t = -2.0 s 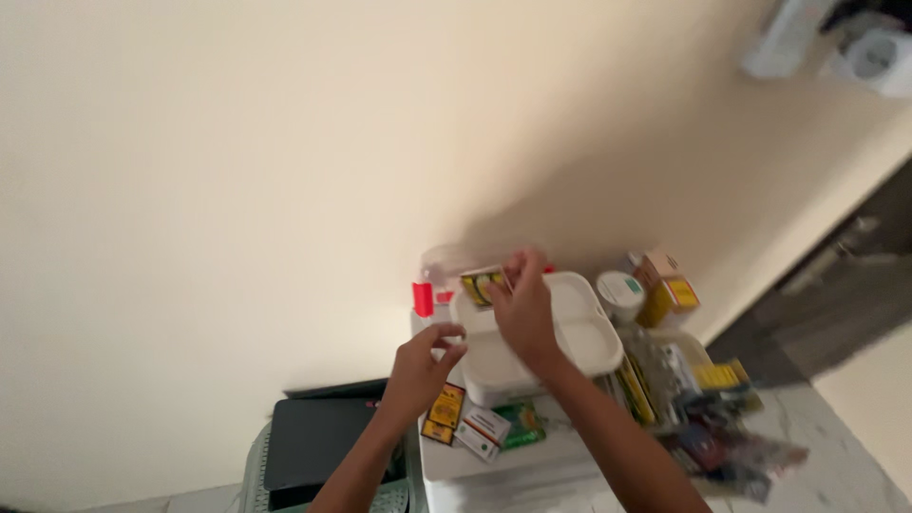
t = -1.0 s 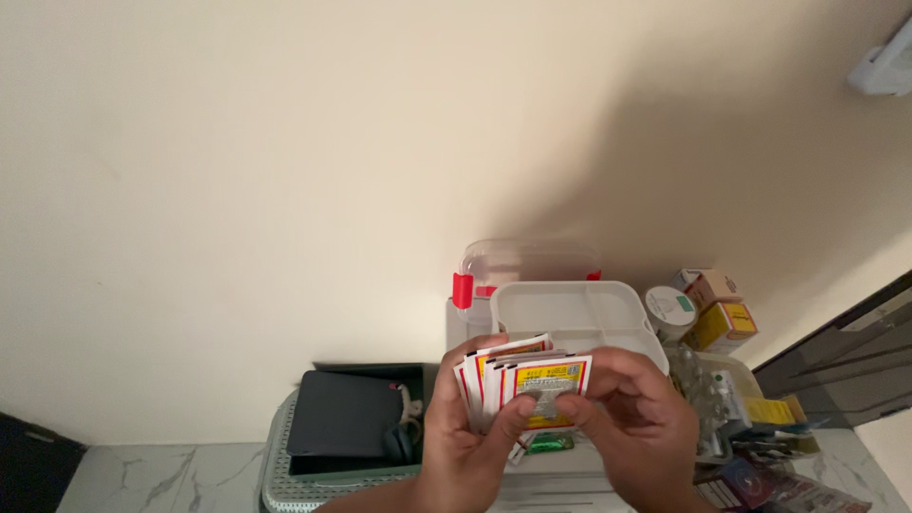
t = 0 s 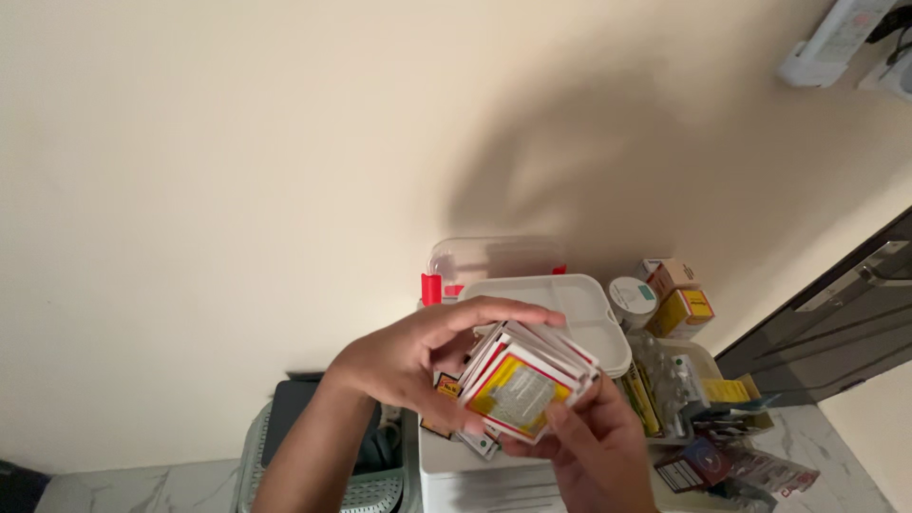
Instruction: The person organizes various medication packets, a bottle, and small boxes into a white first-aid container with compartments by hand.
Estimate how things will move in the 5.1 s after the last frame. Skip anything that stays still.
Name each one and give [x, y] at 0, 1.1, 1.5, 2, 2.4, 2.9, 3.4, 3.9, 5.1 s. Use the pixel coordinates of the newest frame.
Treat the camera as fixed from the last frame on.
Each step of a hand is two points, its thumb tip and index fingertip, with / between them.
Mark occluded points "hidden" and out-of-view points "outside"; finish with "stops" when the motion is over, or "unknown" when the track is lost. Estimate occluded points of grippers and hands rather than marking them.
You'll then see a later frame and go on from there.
stack of yellow and white sachets: [524, 385] [505, 347] [518, 323] [490, 292] [485, 303] [486, 314] [481, 317] [481, 316] [474, 320]
white Sumagesic paracetamol packets: [482, 445] [482, 445] [482, 445] [482, 445] [482, 445] [482, 445] [482, 445] [474, 439] [510, 415]
left hand: [475, 432]/[537, 311] [498, 373]/[529, 314] [511, 350]/[535, 307] [429, 318]/[410, 302] [456, 326]/[444, 303] [480, 324]/[470, 309] [487, 337]/[482, 306] [491, 344]/[488, 314] [453, 361]/[534, 355]
right hand: [560, 406]/[557, 378] [540, 346]/[544, 289] [509, 352]/[521, 286] [504, 314]/[484, 275] [496, 320]/[487, 278] [493, 301]/[501, 294] [476, 437]/[490, 432] [483, 447]/[503, 431] [533, 460]/[511, 475]

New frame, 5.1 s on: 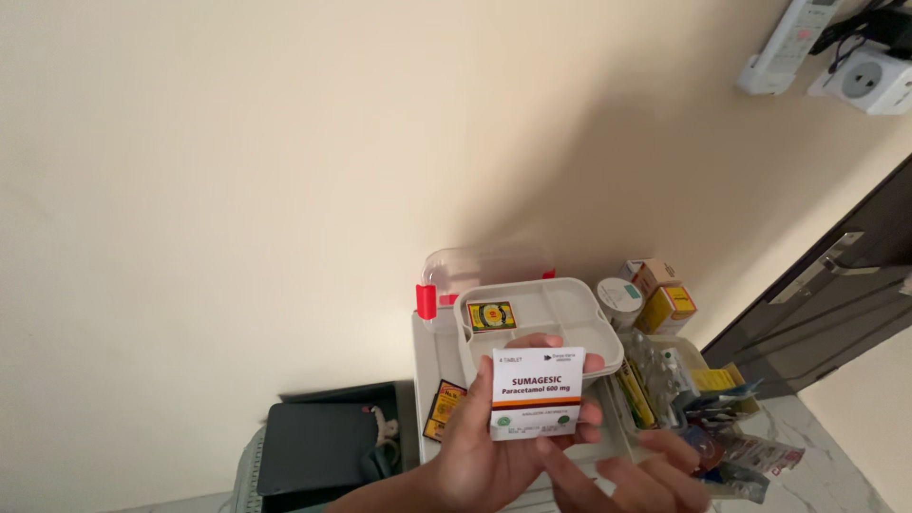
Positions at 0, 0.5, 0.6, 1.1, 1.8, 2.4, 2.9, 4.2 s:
white Sumagesic paracetamol packets: [537, 392] [530, 384] [529, 380] [523, 373] [524, 365] [528, 368] [543, 351] [548, 375]
left hand: [479, 350]/[553, 338] [474, 351]/[543, 330] [471, 348]/[536, 324] [469, 340]/[531, 315] [471, 333]/[531, 310] [474, 335]/[536, 312] [559, 364]/[538, 314] [527, 394]/[538, 384]
right hand: [556, 438]/[539, 451] [559, 445]/[547, 444] [555, 441]/[548, 440] [553, 432]/[551, 425] [552, 428]/[549, 416] [565, 427]/[556, 416] [547, 396]/[559, 329] [569, 364]/[575, 346]

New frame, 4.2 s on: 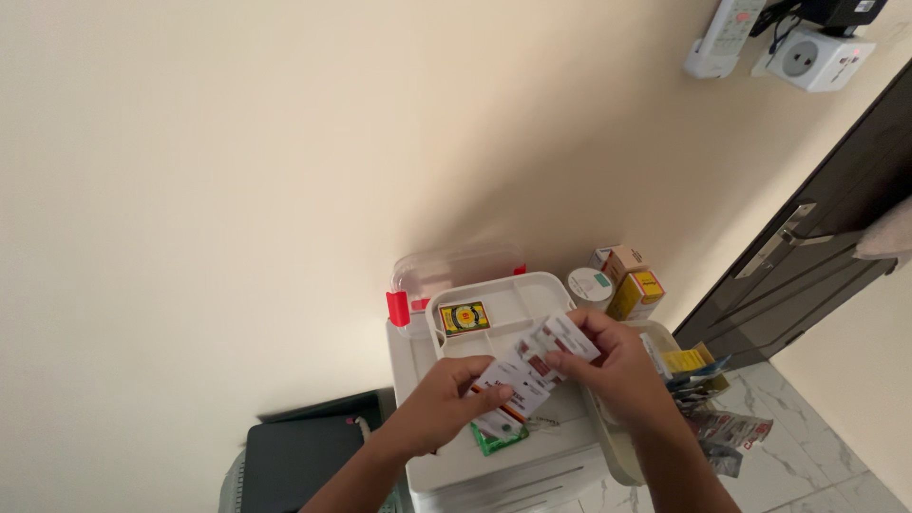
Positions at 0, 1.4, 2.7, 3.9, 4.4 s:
white Sumagesic paracetamol packets: [530, 370] [505, 381] [510, 369] [510, 356] [511, 349]
left hand: [510, 392]/[520, 381] [501, 376]/[505, 369] [482, 384]/[500, 366] [489, 370]/[466, 303] [487, 348]/[475, 301]
right hand: [550, 358]/[554, 340] [518, 383]/[523, 328] [552, 350]/[553, 356] [556, 368]/[538, 309] [528, 351]/[527, 321]

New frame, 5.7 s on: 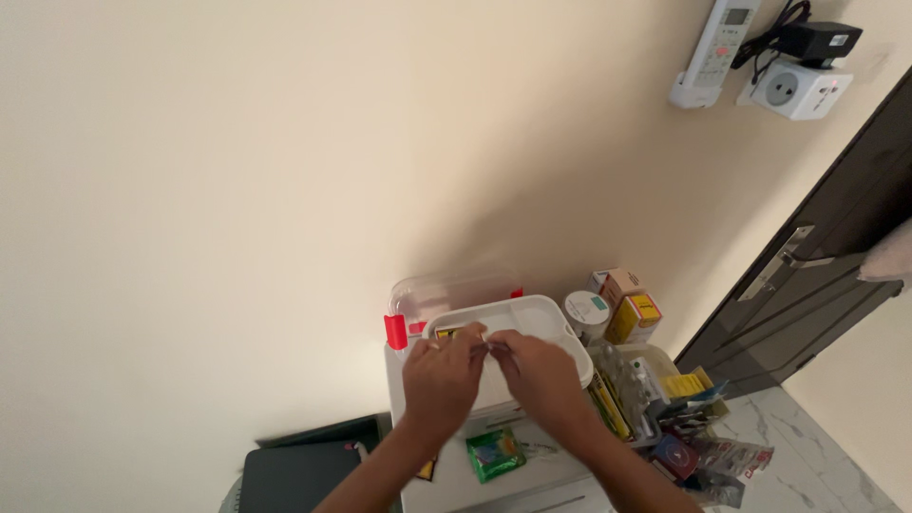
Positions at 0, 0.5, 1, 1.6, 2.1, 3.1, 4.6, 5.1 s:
stack of yellow and white sachets: [447, 335] [447, 335] [447, 335] [447, 335] [447, 335] [447, 335] [468, 334] [469, 336]
white Sumagesic paracetamol packets: [486, 342] [485, 347] [470, 330] [472, 312] [524, 315] [495, 329] [502, 328] [494, 333]
left hand: [485, 346]/[480, 328] [480, 346]/[466, 312] [472, 317]/[461, 307] [480, 304]/[472, 301] [454, 278]/[449, 267] [468, 305]/[495, 313] [477, 354]/[470, 329] [477, 355]/[467, 327]
right hand: [492, 353]/[489, 337] [498, 349]/[496, 345] [491, 331]/[489, 331] [492, 344]/[493, 323] [528, 298]/[521, 296] [524, 323]/[528, 322] [501, 314]/[486, 308] [500, 324]/[496, 320]

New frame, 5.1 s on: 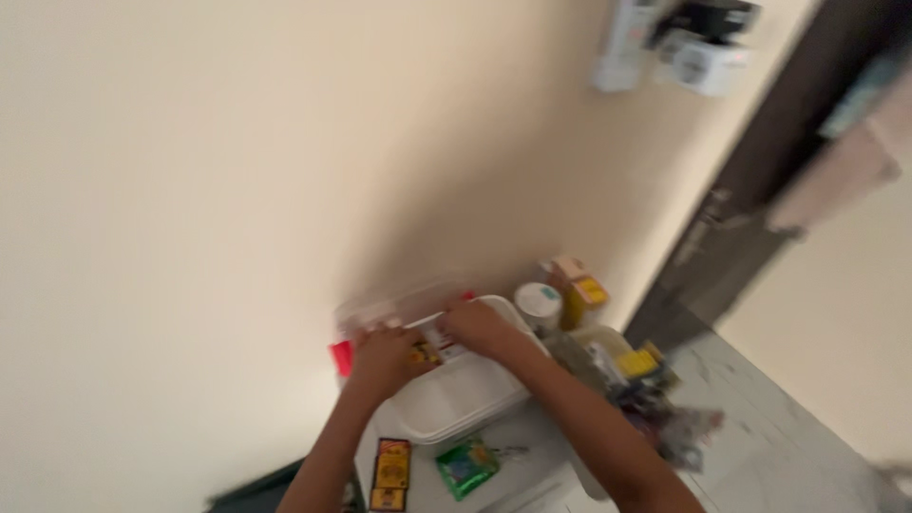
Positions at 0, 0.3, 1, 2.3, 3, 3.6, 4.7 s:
silver foil pill strip: [574, 362] [574, 362] [596, 359] [569, 419] [490, 422] [472, 404] [451, 406]
left hand: [434, 369]/[419, 343] [432, 361]/[420, 339] [559, 373]/[552, 349] [552, 421]/[551, 396] [476, 367]/[476, 363] [453, 343]/[453, 344] [469, 379]/[432, 307]
right hand: [452, 332]/[448, 328] [461, 332]/[452, 328] [577, 333]/[586, 328] [568, 370]/[566, 352] [482, 368]/[484, 361] [480, 350]/[482, 348] [468, 353]/[467, 360]

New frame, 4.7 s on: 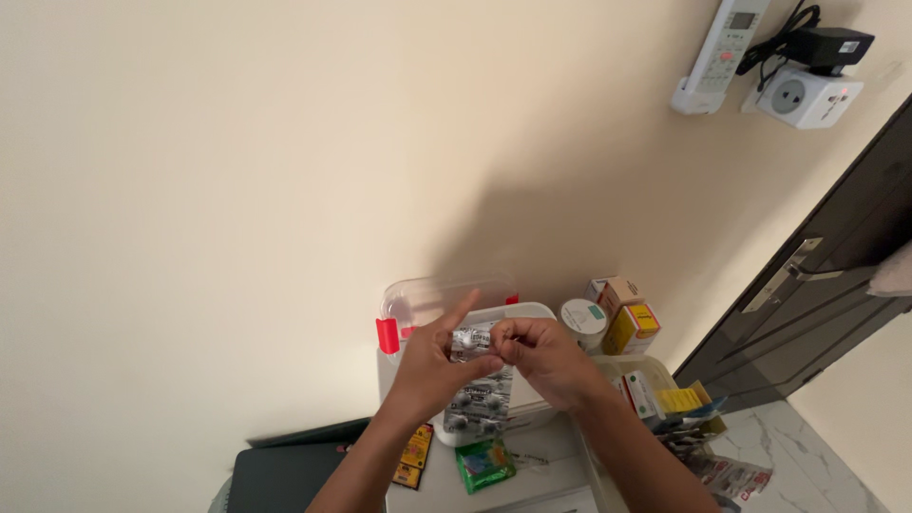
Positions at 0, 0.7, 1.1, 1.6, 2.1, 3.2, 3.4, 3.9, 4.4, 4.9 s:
silver foil pill strip: [477, 385] [429, 358] [419, 351] [426, 388] [505, 422] [510, 440] [510, 439] [514, 436] [517, 436] [522, 440]
left hand: [501, 366]/[479, 291] [447, 344]/[419, 290] [391, 320]/[400, 311] [401, 338]/[465, 311] [475, 416]/[465, 338] [460, 432]/[438, 389] [459, 433]/[439, 396] [464, 426]/[459, 420] [471, 425]/[456, 426] [476, 429]/[461, 432]
right hand: [506, 343]/[502, 350] [527, 316]/[531, 321] [418, 480]/[414, 465] [483, 394]/[479, 400] [534, 451]/[543, 462] [548, 464]/[553, 474] [546, 463]/[552, 473] [559, 439]/[557, 445] [567, 442]/[559, 435] [574, 446]/[561, 436]

